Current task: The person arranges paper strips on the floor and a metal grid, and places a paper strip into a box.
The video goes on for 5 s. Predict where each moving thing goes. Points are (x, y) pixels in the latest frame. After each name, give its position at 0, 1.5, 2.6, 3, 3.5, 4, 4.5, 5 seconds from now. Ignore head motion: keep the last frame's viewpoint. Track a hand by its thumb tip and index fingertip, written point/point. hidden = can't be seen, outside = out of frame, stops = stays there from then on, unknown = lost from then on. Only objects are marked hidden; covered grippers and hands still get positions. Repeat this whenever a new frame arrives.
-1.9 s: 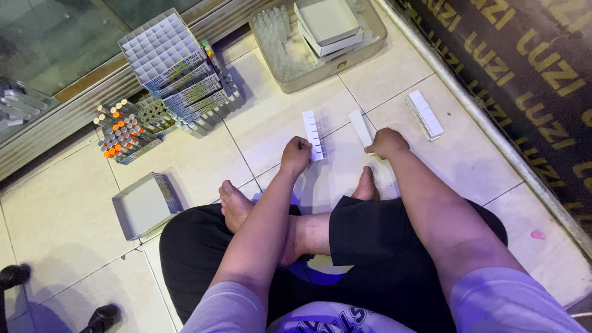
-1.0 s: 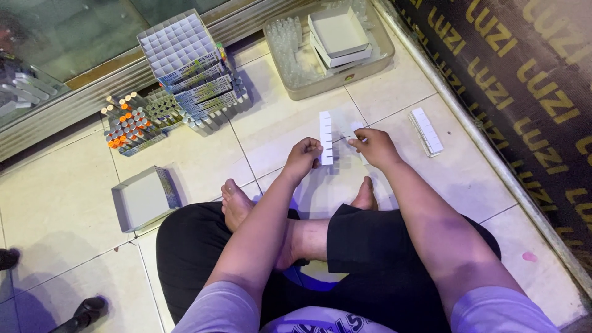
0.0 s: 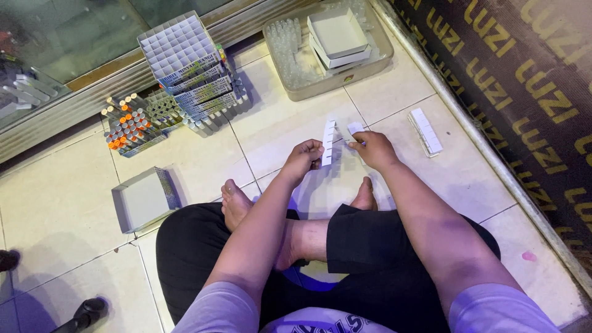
white slotted paper strip: (345, 133) (342, 127) (342, 127) (342, 135) (339, 127) stops
white slotted paper strip: hidden hidden hidden hidden (360, 142) (362, 139) (371, 126) (387, 127)
right hand: (351, 144)/(353, 142) (352, 139)/(354, 134) (349, 141)/(351, 138) (347, 146)/(351, 142) (362, 154)/(376, 149) (370, 155)/(375, 153) (385, 135)/(386, 135) (384, 116)/(388, 107)

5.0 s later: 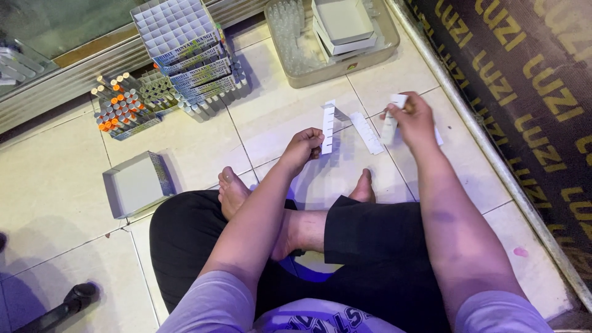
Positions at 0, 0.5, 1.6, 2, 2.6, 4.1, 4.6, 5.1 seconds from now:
white slotted paper strip: (391, 119) (347, 126) (343, 122) (346, 121) (345, 121) hidden hidden hidden
white slotted paper strip: hidden hidden hidden (366, 138) (364, 130) (350, 130) (339, 124) hidden
right hand: (389, 108)/(393, 99) (357, 126)/(357, 112) (344, 125)/(345, 120) (358, 116)/(359, 113) (370, 149)/(381, 141) (354, 126)/(356, 110) (342, 127)/(338, 122) (376, 120)/(371, 117)

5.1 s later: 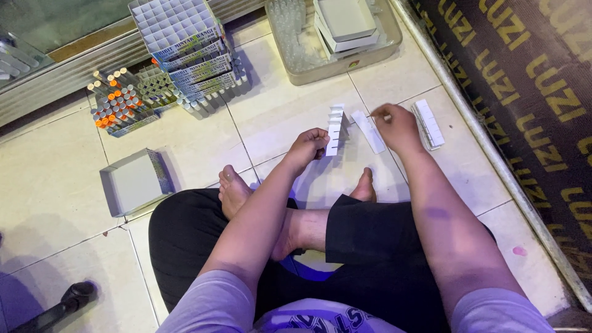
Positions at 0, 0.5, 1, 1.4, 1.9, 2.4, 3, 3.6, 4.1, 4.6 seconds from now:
white slotted paper strip: (368, 131) (366, 128) (372, 113) (397, 109) (349, 128) (347, 130) (340, 127) (339, 128) hidden hidden
right hand: (377, 118)/(373, 115) (373, 148)/(386, 139) (386, 132)/(394, 121) (399, 108)/(405, 99) (353, 123)/(349, 117) (350, 125)/(346, 119) (343, 130)/(339, 123) (341, 128)/(336, 123) (376, 141)/(384, 134) (376, 149)/(386, 143)

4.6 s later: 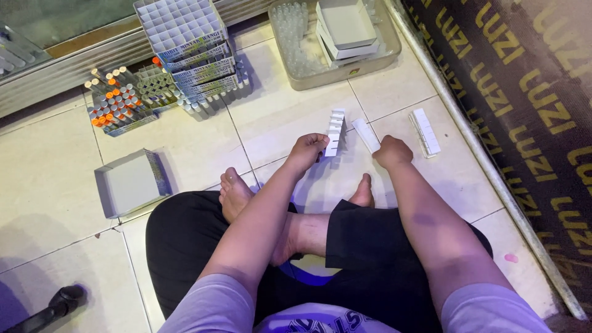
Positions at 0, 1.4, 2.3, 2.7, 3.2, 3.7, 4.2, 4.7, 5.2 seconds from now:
white slotted paper strip: (366, 136) (386, 141) (399, 115) (372, 137) (348, 140) stops
white slotted paper strip: hidden (369, 135) (380, 141) (380, 141) hidden hidden hidden hidden hidden
right hand: (375, 155)/(384, 150) (402, 144)/(405, 140) (407, 102)/(412, 97) (378, 118)/(374, 112) (352, 137)/(345, 121) (351, 137)/(346, 129) (345, 137)/(340, 131) stops

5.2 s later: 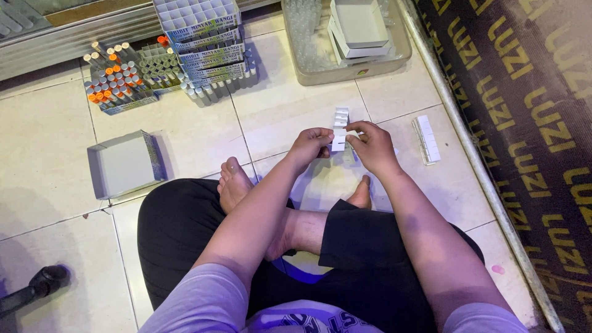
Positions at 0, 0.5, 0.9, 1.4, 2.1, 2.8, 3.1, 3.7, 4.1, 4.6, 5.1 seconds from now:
left hand: (333, 137)/(334, 136) (335, 142)/(334, 135) (335, 143)/(335, 134) (335, 140)/(334, 132) (337, 141)/(337, 131) (338, 141)/(337, 130) (337, 140)/(336, 130) (339, 144)/(338, 131) (339, 144)/(338, 130) (342, 155)/(345, 138) (335, 155)/(333, 141)
right hand: (349, 137)/(346, 129) (350, 136)/(346, 128) (355, 136)/(345, 125) (359, 131)/(357, 126) (351, 135)/(349, 130) (349, 135)/(349, 130) (348, 135)/(347, 130) (343, 136)/(342, 129) (368, 125)/(367, 121) (362, 130)/(358, 113) (357, 127)/(353, 123)

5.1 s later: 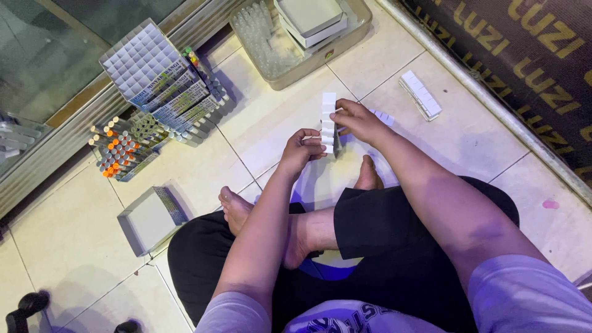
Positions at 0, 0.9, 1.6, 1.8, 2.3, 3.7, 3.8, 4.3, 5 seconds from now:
white slotted paper strip: (327, 124) (325, 131) (322, 130) (324, 129) (331, 132) (312, 126) (308, 123) (292, 129) (297, 141)
left hand: (325, 149)/(318, 135) (339, 148)/(339, 147) (332, 149)/(332, 153) (332, 151)/(332, 154) (340, 157)/(336, 159) (331, 152)/(326, 156) (327, 154)/(323, 155) (314, 158)/(317, 154) (305, 154)/(302, 158)
right hand: (333, 115)/(330, 112) (327, 119)/(323, 116) (325, 122)/(325, 121) (326, 125)/(328, 127) (337, 91)/(320, 111) (324, 102)/(319, 107) (320, 125)/(326, 125) (293, 140)/(305, 141) (299, 145)/(305, 147)

